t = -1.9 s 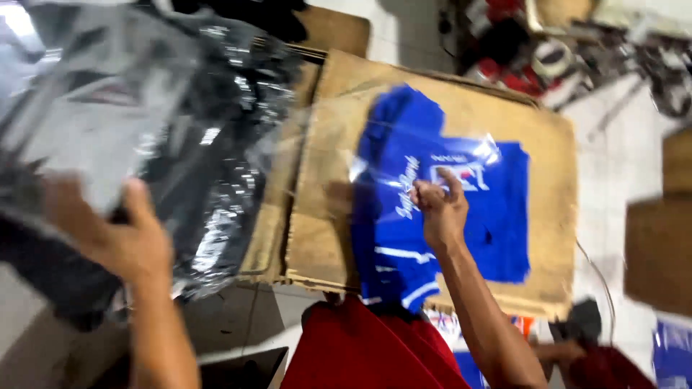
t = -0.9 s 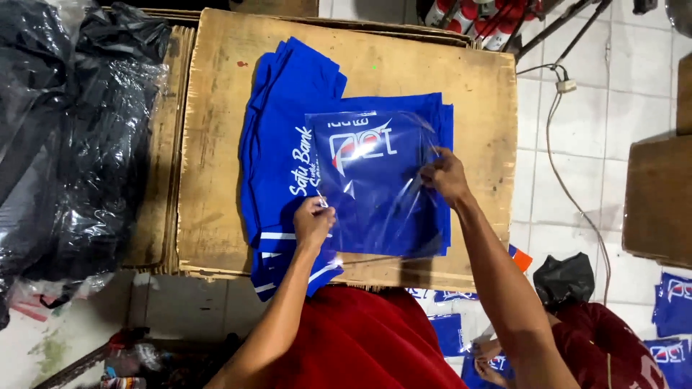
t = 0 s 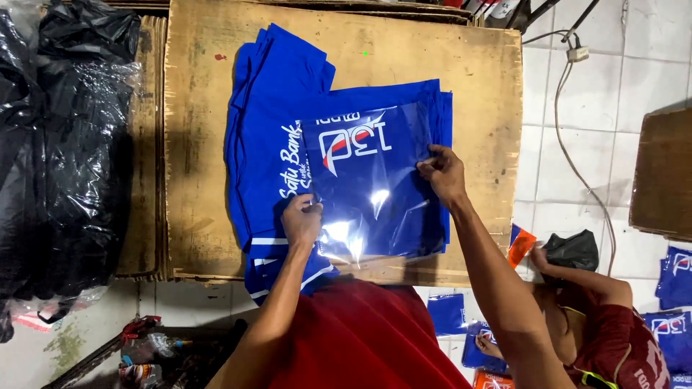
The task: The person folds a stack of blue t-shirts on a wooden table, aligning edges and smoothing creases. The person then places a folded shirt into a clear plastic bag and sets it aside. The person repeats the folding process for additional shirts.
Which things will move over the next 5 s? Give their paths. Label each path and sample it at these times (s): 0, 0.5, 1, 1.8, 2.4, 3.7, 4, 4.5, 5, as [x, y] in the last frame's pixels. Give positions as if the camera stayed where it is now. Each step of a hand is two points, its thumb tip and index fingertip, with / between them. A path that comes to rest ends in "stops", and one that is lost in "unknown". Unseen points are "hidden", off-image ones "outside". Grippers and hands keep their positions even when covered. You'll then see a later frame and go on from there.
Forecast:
clear plastic bag: [368, 182] [369, 180] [368, 178] [378, 167] [365, 162] [365, 171] [196, 124] outside outside
left hand: [319, 206]/[313, 197] [325, 203]/[311, 195] [315, 202]/[297, 188] [324, 205]/[309, 195] [325, 201]/[314, 195] [296, 183]/[297, 184] [21, 164]/[13, 173] outside [171, 267]/[170, 258]
right hand: [419, 164]/[429, 147] [418, 158]/[424, 142] [425, 169]/[430, 149] [443, 118]/[464, 97] [450, 170]/[451, 162] [443, 170]/[457, 162] [403, 174]/[415, 160] outside [204, 136]/[210, 109]

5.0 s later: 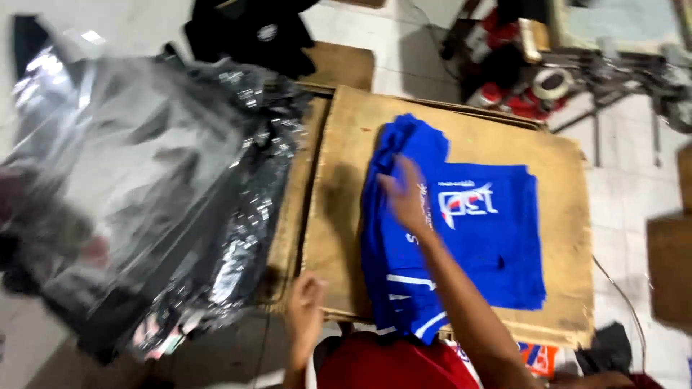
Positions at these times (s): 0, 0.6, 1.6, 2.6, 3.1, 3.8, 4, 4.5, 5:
folded blue t-shirt with 130 logo: [481, 225] [471, 225] [420, 228] [434, 225] [531, 237] [530, 239] [531, 239] [519, 240] [521, 239]
stack of blue t-shirts: [427, 227] [412, 218] [360, 228] [379, 222] [487, 229] [513, 230] stops
left hand: [324, 286]/[319, 278] [390, 258]/[368, 257] [388, 263]/[370, 247] [350, 244]/[328, 247] [450, 235]/[425, 233] [482, 261]/[481, 258] [505, 272]/[488, 261] [503, 271]/[488, 265] [494, 265]/[482, 262]
right hand: [381, 176]/[391, 157] [513, 263]/[512, 265] [456, 254]/[470, 240] [481, 237]/[483, 240] [571, 253]/[574, 257] [588, 273]/[591, 272] [569, 271]/[573, 271] [554, 274]/[559, 270] [554, 273]/[557, 267]

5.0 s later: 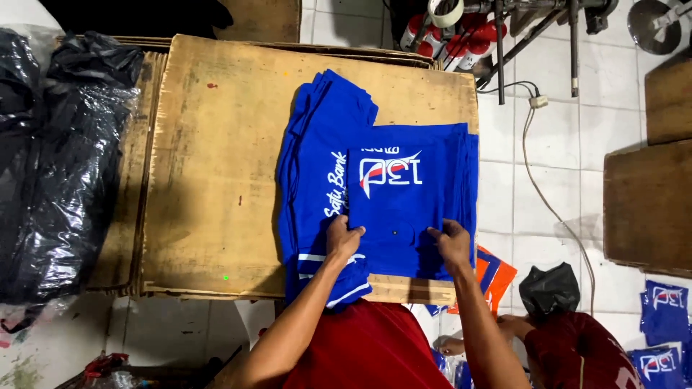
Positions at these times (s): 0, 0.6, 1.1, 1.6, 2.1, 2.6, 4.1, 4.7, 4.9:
folded blue t-shirt with 130 logo: [396, 196] [400, 199] [399, 199] [400, 198] [240, 202] [226, 215] [221, 204] [204, 202] [191, 195]
left hand: [362, 227]/[354, 224] [375, 228]/[367, 226] [363, 185]/[349, 185] [377, 190]/[367, 188] [211, 196]/[202, 189] [182, 244]/[180, 241] [165, 173]/[153, 168] [241, 187]/[241, 183] [195, 180]/[195, 172]
right hand: [428, 229]/[436, 222] [445, 220]/[453, 211] [429, 178]/[441, 170] [423, 186]/[429, 179] [278, 194]/[289, 176] [261, 248]/[273, 232] [246, 164]/[262, 153] [236, 208]/[240, 197] [249, 186]/[256, 177]

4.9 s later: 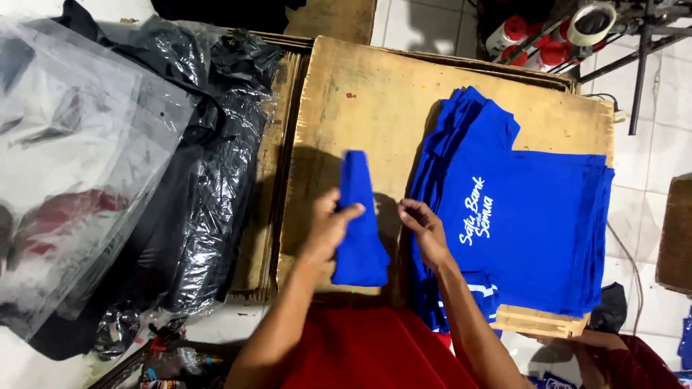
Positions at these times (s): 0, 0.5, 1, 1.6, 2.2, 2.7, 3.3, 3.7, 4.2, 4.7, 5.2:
folded blue t-shirt with 130 logo: [359, 221] [344, 202] [342, 201] [342, 193] stops
left hand: [371, 209]/[365, 199] [310, 224]/[300, 220] [300, 187]/[295, 184] [305, 146]/[294, 138] [295, 162]/[281, 153] [322, 240]/[325, 227] [332, 237]/[333, 229] [355, 247]/[341, 219] [344, 228]/[315, 201] [304, 169]/[297, 162] [304, 163]/[290, 147]
right hand: [401, 212]/[402, 200] [386, 211]/[395, 211] [385, 192]/[389, 187] [384, 146]/[387, 139] [390, 163]/[396, 160] [370, 232]/[370, 222] [360, 233]/[361, 227] [351, 247]/[351, 219] [355, 240]/[362, 210] [377, 183]/[389, 170] [379, 171]/[388, 152]

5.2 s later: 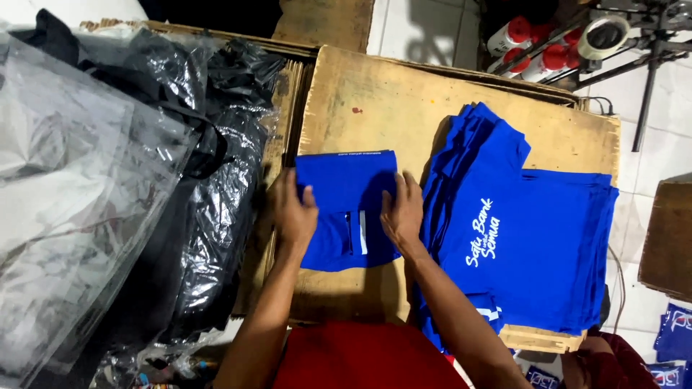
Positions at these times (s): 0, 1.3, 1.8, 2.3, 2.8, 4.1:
left hand: [308, 184]/[293, 167] [344, 182]/[317, 151] [371, 226]/[345, 193] [326, 212]/[310, 195] [390, 219]/[358, 195] [314, 204]/[299, 198]
right hand: [385, 191]/[396, 173] [352, 184]/[367, 156] [388, 207]/[407, 193] [384, 200]/[395, 201] stops

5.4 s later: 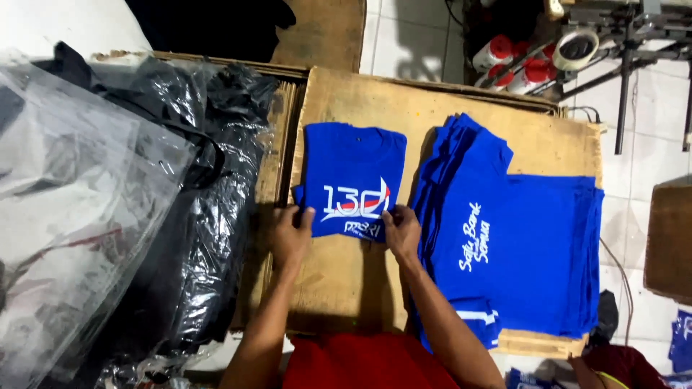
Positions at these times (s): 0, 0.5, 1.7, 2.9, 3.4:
left hand: [311, 210]/[299, 210] [317, 192]/[309, 191] [320, 139]/[318, 138] [310, 189]/[294, 177] [325, 188]/[309, 172]
right hand: [384, 212]/[393, 209] [385, 222]/[388, 220] [392, 150]/[395, 150] [375, 202]/[399, 186] [366, 188]/[384, 163]

